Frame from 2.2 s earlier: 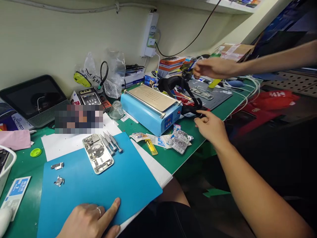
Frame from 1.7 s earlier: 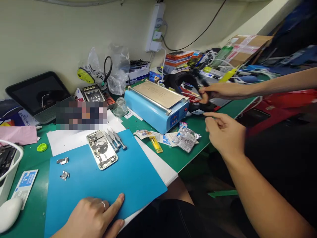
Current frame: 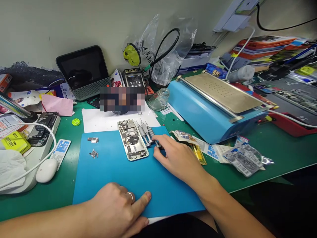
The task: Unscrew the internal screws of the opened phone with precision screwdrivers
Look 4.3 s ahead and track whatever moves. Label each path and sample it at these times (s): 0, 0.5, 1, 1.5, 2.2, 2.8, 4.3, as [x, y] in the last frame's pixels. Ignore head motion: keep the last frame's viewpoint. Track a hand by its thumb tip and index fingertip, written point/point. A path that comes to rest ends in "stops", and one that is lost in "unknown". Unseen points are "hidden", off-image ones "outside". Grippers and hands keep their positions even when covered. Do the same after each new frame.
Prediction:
dark gray precision screwdriver: [152, 135] [152, 134] [157, 133] [163, 132] [173, 132] [178, 132] [155, 136]
left hand: [146, 221]/[150, 195] [146, 220]/[150, 194] [145, 219]/[150, 195] [145, 219]/[150, 195] [147, 223]/[150, 195] [147, 221]/[151, 195] [129, 161]/[130, 154]
right hand: [157, 145]/[152, 140] [154, 143]/[152, 140] [160, 138]/[158, 139] [172, 138]/[168, 136] [176, 126]/[174, 124] [168, 132]/[176, 125] [151, 140]/[160, 119]

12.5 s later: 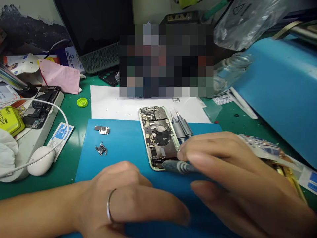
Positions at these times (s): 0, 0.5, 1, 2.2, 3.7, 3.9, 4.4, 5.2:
dark gray precision screwdriver: [187, 168] hidden hidden [232, 133] [194, 133] hidden hidden hidden

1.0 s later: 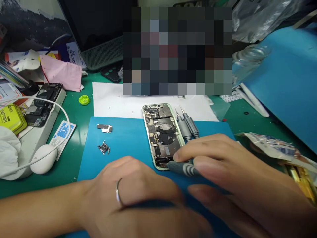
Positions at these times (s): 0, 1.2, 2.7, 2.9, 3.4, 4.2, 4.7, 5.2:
dark gray precision screwdriver: hidden [248, 131] [202, 131] hidden hidden hidden [224, 139] hidden
silver precision screwdriver: [184, 128] [184, 128] [184, 128] [184, 128] [185, 128] [188, 128] [234, 126] [200, 135]

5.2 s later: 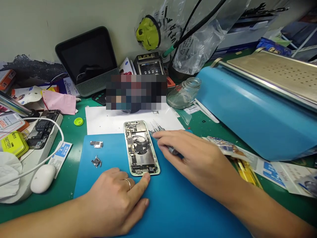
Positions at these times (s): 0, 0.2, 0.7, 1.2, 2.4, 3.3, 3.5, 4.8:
dark gray precision screwdriver: hidden hidden hidden [166, 138] [183, 130] [184, 130] [179, 127] [189, 125]
silver precision screwdriver: [167, 145] [164, 145] [155, 145] stops
right hand: [163, 144]/[157, 146] [160, 148]/[154, 151] [170, 134]/[161, 133] [168, 137]/[159, 130] [181, 128]/[174, 124] [177, 124]/[178, 122] [172, 124]/[171, 108] [173, 127]/[192, 99]

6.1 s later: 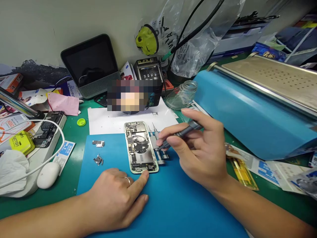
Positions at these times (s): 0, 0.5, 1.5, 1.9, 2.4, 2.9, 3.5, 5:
dark gray precision screwdriver: [179, 135] [169, 143] [151, 157] [144, 159] [145, 160] [145, 160] [147, 159] [147, 156]
left hand: [147, 195]/[150, 174] [147, 194]/[147, 174] [148, 196]/[146, 174] [148, 197]/[144, 178] [147, 196]/[144, 178] [147, 194]/[145, 176] [148, 196]/[146, 175] [149, 196]/[147, 173]

